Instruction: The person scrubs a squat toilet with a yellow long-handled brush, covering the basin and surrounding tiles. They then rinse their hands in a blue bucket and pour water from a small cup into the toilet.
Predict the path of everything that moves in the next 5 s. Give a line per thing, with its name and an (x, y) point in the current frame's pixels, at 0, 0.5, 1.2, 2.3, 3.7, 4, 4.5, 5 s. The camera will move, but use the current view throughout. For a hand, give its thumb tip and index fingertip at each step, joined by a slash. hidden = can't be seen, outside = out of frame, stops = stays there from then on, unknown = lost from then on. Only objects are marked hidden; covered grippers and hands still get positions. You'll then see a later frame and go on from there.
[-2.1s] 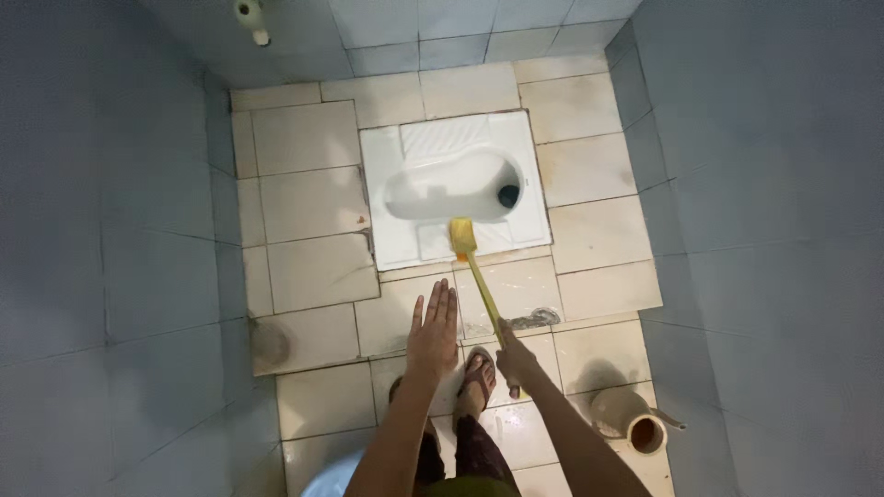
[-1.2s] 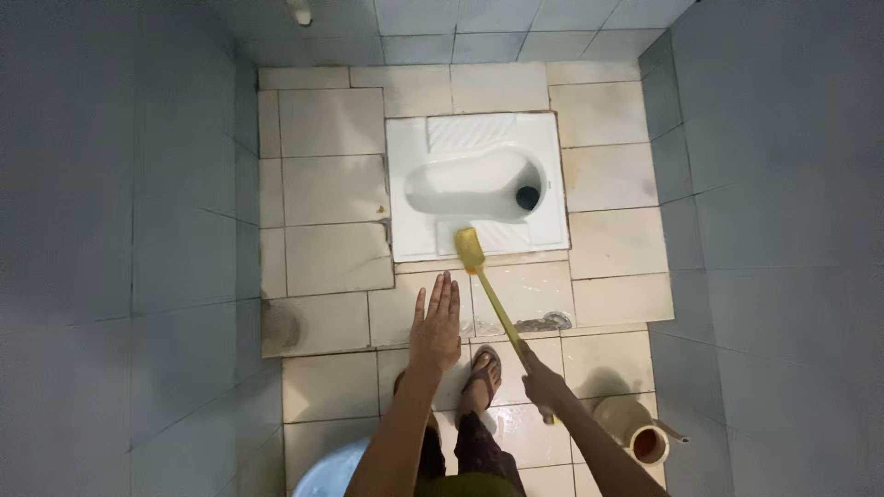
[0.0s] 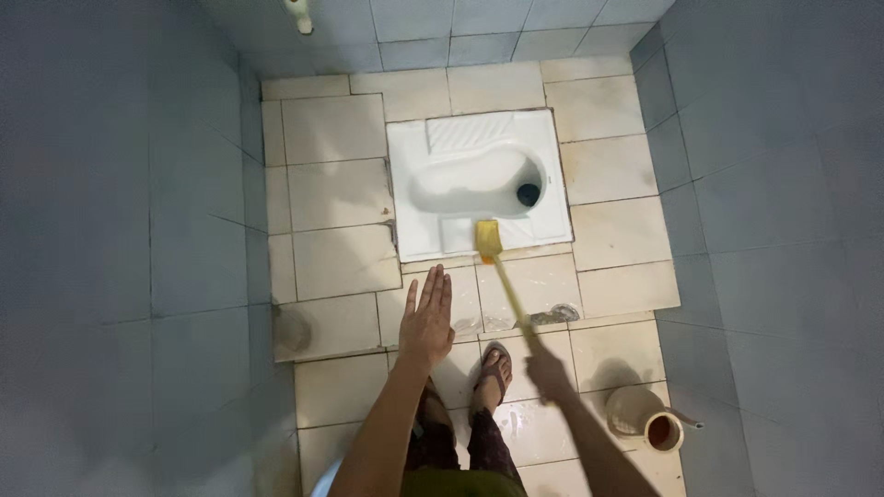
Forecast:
yellow long-handled brush: (511, 295) (548, 285) (538, 272) (535, 273) (606, 251) (608, 219) (604, 221) (601, 233)
left hand: (449, 329)/(444, 276) (449, 329)/(446, 277) (448, 327)/(447, 274) (520, 291)/(515, 238) (570, 269)/(567, 220) (570, 261)/(571, 210) (573, 247)/(578, 194) (574, 214)/(577, 163)
right hand: (523, 358)/(528, 316) (572, 352)/(569, 310) (544, 334)/(551, 299) (582, 347)/(573, 310) (637, 321)/(636, 282) (637, 288)/(633, 253) (628, 292)/(628, 250) (623, 304)/(627, 266)

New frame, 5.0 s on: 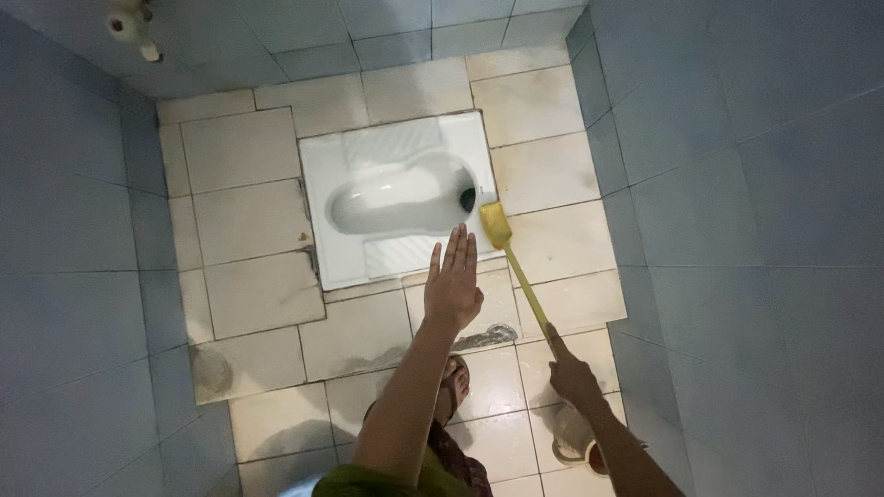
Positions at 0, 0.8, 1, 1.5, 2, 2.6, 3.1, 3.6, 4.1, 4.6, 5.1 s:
yellow long-handled brush: (525, 283) (506, 175) (489, 163) (492, 173) (500, 185) (505, 242) (494, 237) (628, 222) (636, 246) (437, 200) (245, 142)
left hand: (473, 288)/(470, 232) (466, 242)/(460, 187) (449, 229)/(446, 175) (443, 233)/(438, 177) (448, 244)/(437, 187) (450, 268)/(433, 208) (497, 261)/(428, 212) (684, 251)/(653, 286) (653, 284)/(636, 308) (482, 222)/(451, 265) (311, 216)/(329, 243)
right hand: (550, 363)/(552, 320) (526, 246)/(529, 209) (498, 224)/(505, 191) (503, 234)/(509, 200) (530, 252)/(526, 214) (521, 295)/(534, 272) (518, 277)/(507, 290) (639, 272)/(612, 307) (640, 298)/(590, 307) (440, 316)/(414, 359) (189, 337)/(176, 338)

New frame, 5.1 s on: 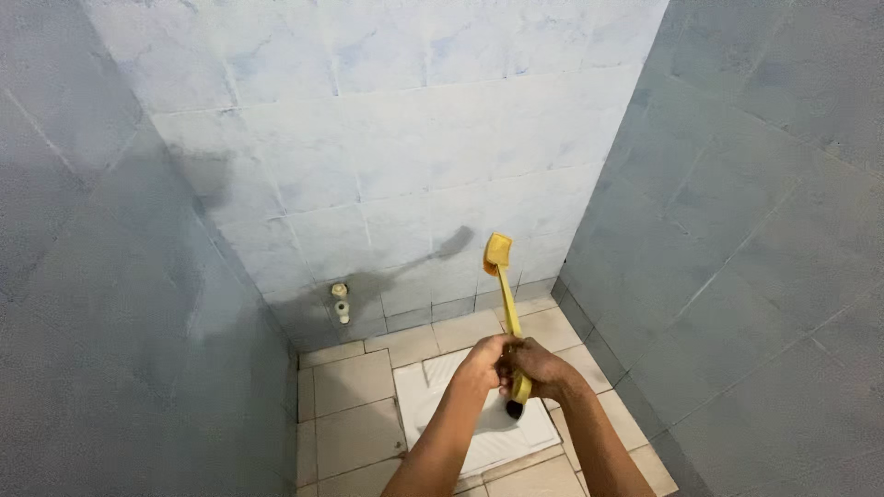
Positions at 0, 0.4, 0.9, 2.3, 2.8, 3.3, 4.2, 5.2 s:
yellow long-handled brush: (510, 306) (494, 319) (492, 344) (495, 374) (490, 382) (503, 377) (519, 403) (484, 400)
left hand: (515, 335)/(520, 347) (496, 338)/(502, 348) (466, 367)/(460, 332) (461, 394)/(450, 364) (464, 396)/(450, 366) (463, 402)/(450, 370) (457, 405)/(444, 373) (442, 419)/(446, 381)
right hand: (508, 355)/(500, 360) (499, 346)/(499, 346) (502, 368)/(506, 375) (519, 407)/(515, 391) (511, 424)/(508, 401) (527, 409)/(521, 391) (547, 434)/(544, 419) (502, 427)/(505, 419)

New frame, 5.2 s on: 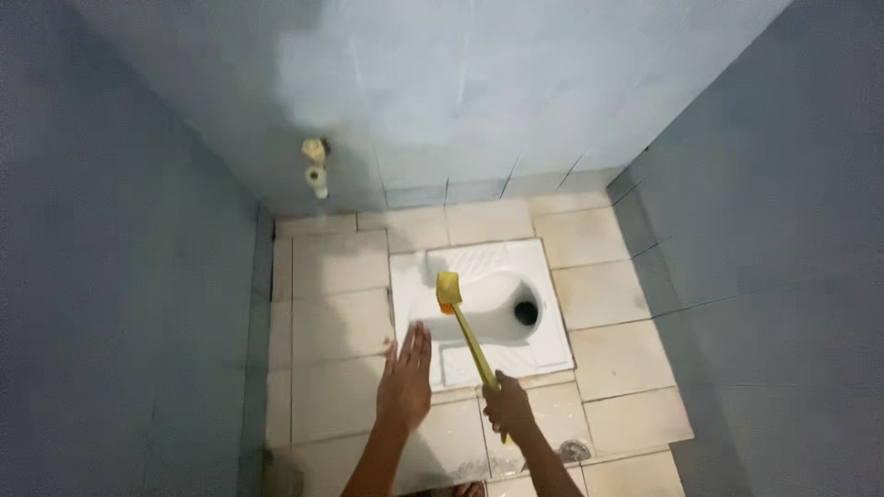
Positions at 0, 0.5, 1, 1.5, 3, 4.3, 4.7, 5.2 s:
yellow long-handled brush: (472, 345) (467, 355) (534, 414) outside outside outside stops
left hand: (408, 376)/(424, 328) (483, 437)/(485, 382) outside/(557, 482) outside outside outside outside outside
right hand: (486, 386)/(494, 372) (480, 413)/(494, 399) (572, 485)/outside outside outside outside outside outside

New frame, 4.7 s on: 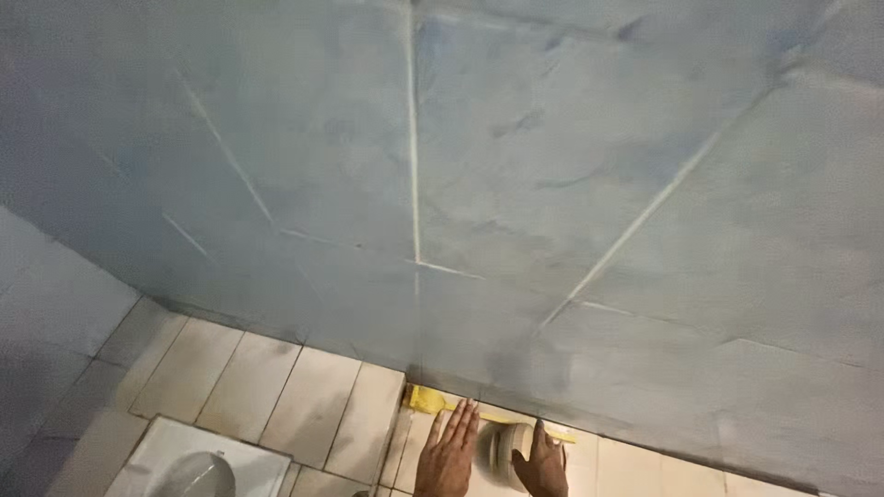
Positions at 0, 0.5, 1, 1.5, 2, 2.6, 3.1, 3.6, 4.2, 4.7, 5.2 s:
left hand: (465, 451)/(471, 410) outside/(509, 450) outside/(594, 491) outside outside outside outside outside outside outside outside
right hand: (512, 452)/(543, 411) (563, 495)/(582, 443) outside outside outside outside outside outside outside outside outside

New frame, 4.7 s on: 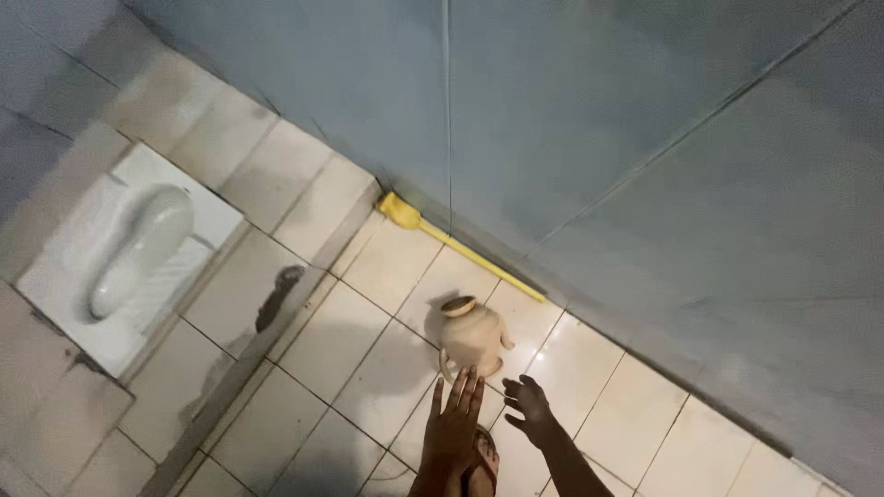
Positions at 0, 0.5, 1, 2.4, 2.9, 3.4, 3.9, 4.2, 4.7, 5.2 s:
yellow long-handled brush: (460, 248) (460, 248) (460, 248) (459, 231) (457, 243) (445, 224) (398, 237) (381, 218) (375, 195) (378, 189)
beige water jug with spout: (471, 334) (471, 334) (457, 272) (451, 298) stops
left hand: (477, 438)/(477, 379) (476, 361)/(478, 334) (463, 330)/(464, 295) (512, 290)/(519, 263) (524, 297)/(527, 268) (478, 278)/(481, 240) (409, 284)/(380, 240) (386, 263)/(370, 221) (395, 238)/(375, 196) (391, 235)/(374, 195)
right hand: (513, 384)/(519, 376) (491, 348)/(484, 350) (470, 298)/(470, 290) (519, 279)/(527, 267) (525, 289)/(535, 275) (499, 255)/(490, 228) (431, 240)/(418, 236) (398, 211)/(386, 212) (395, 194)/(382, 185) (383, 194)/(367, 170)

